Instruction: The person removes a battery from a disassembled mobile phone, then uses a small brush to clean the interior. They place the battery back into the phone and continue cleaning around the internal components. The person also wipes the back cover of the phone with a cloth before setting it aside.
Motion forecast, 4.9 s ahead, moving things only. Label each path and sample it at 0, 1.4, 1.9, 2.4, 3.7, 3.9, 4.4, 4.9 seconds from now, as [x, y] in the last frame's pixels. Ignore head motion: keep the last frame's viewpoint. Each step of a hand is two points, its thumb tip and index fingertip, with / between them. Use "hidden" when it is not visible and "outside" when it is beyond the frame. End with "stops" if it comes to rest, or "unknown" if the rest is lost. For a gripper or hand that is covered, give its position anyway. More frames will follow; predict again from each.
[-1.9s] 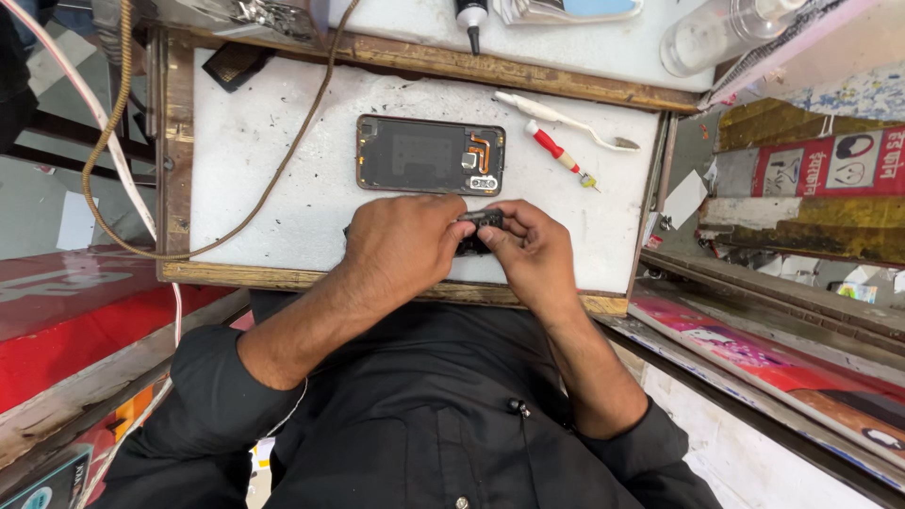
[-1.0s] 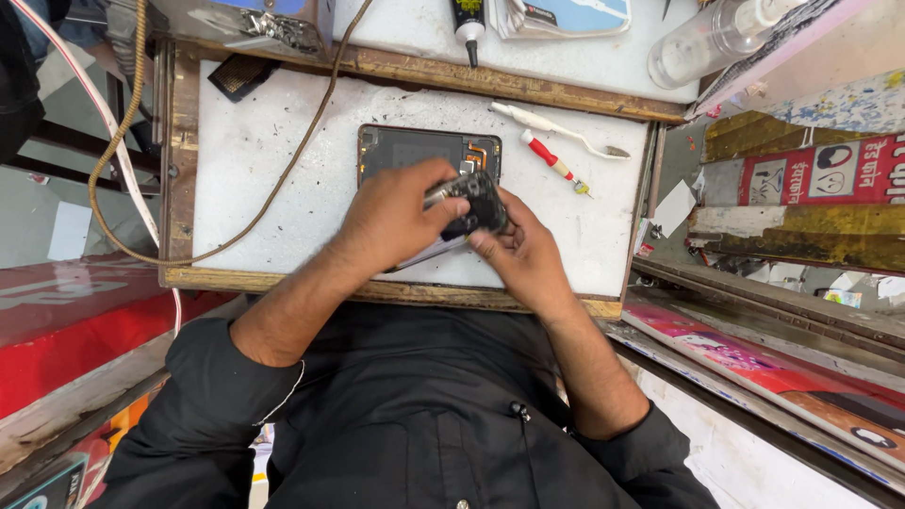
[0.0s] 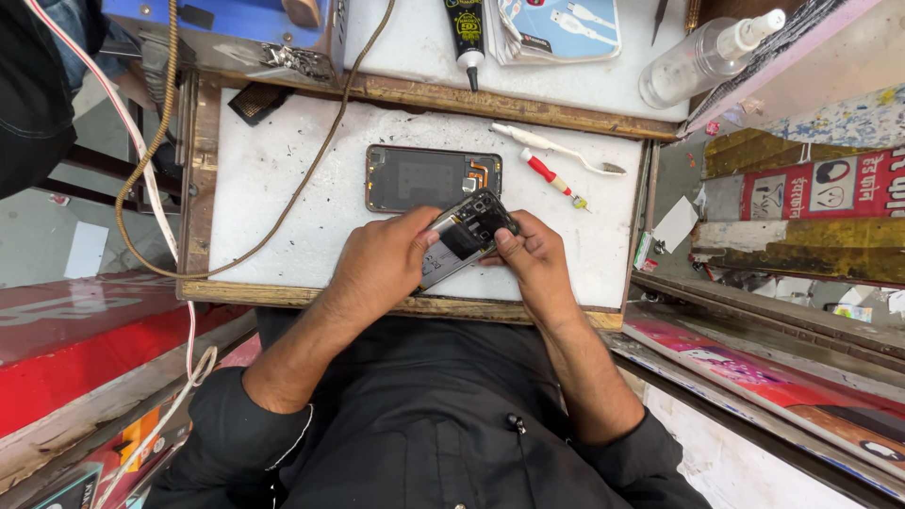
left hand: [435, 232]/[437, 216] [426, 248]/[444, 229] [412, 251]/[389, 232] [413, 244]/[391, 229] [403, 255]/[373, 224] [407, 264]/[383, 217] [409, 267]/[393, 216] [411, 267]/[390, 222]
right hand: [498, 229]/[485, 224] [486, 256]/[502, 238] [479, 266]/[499, 224] [480, 268]/[497, 216] [483, 281]/[491, 214] [477, 281]/[486, 215] [472, 258]/[489, 215] [485, 238]/[489, 224]

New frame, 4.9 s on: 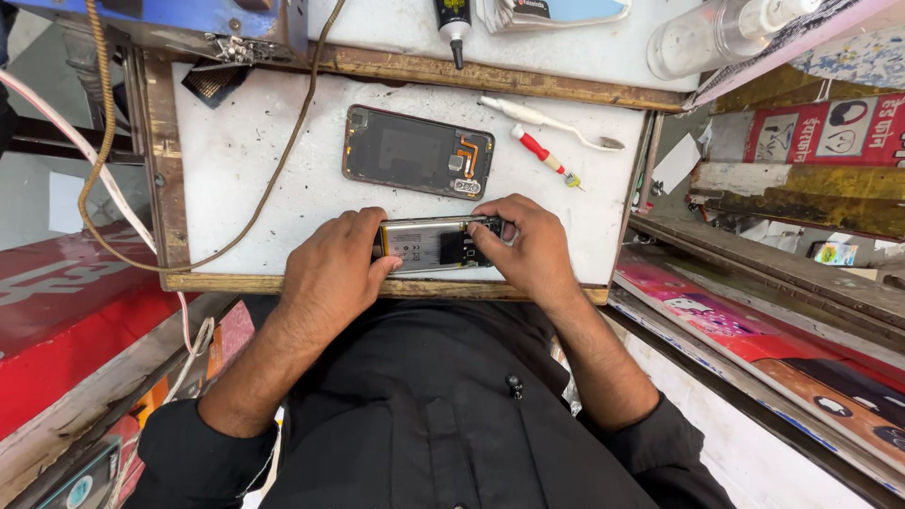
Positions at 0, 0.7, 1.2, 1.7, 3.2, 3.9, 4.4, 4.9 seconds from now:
opened phone body with exposed battery: [438, 243] [435, 227] stops
left hand: [399, 262]/[376, 218] [402, 256]/[388, 192] [404, 257]/[388, 208] stops
right hand: [473, 230]/[477, 213] [493, 293]/[486, 259] [492, 287]/[486, 250] [469, 273]/[469, 212] [488, 315]/[491, 246] [462, 289]/[471, 224] [462, 286]/[473, 210] [462, 302]/[475, 226]

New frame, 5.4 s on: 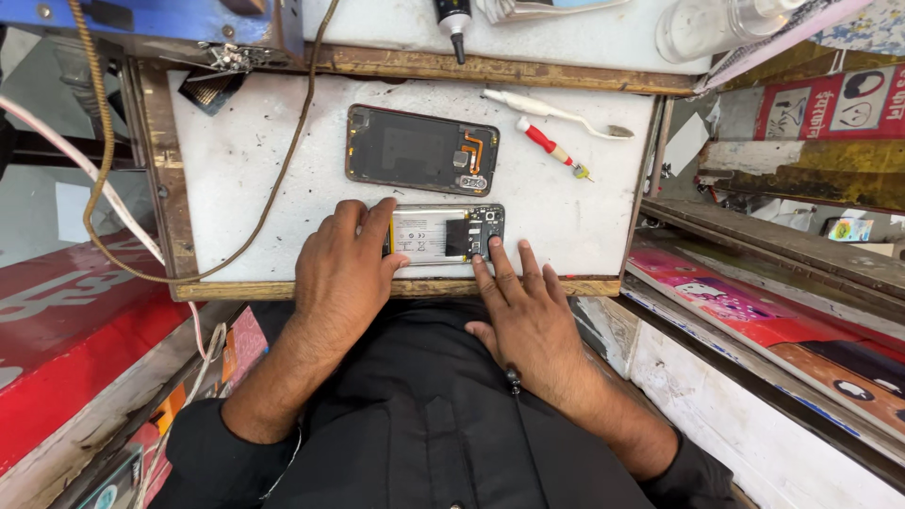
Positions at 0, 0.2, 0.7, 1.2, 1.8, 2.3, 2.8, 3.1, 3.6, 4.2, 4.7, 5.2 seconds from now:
left hand: [406, 264]/[388, 199] [404, 270]/[370, 203] [402, 273]/[379, 198] [397, 277]/[379, 202] [397, 280]/[380, 208] [397, 278]/[380, 211] [400, 254]/[391, 209] [399, 237]/[391, 217] [386, 230]/[389, 216] [379, 216]/[383, 200] stops
right hand: [465, 330]/[477, 259] [466, 331]/[476, 259] [470, 327]/[473, 260] [474, 325]/[469, 259] [466, 278]/[480, 218] [471, 254]/[492, 212] [473, 256]/[483, 220] [473, 241]/[475, 226] [488, 233]/[486, 216] [503, 227]/[500, 206] stops

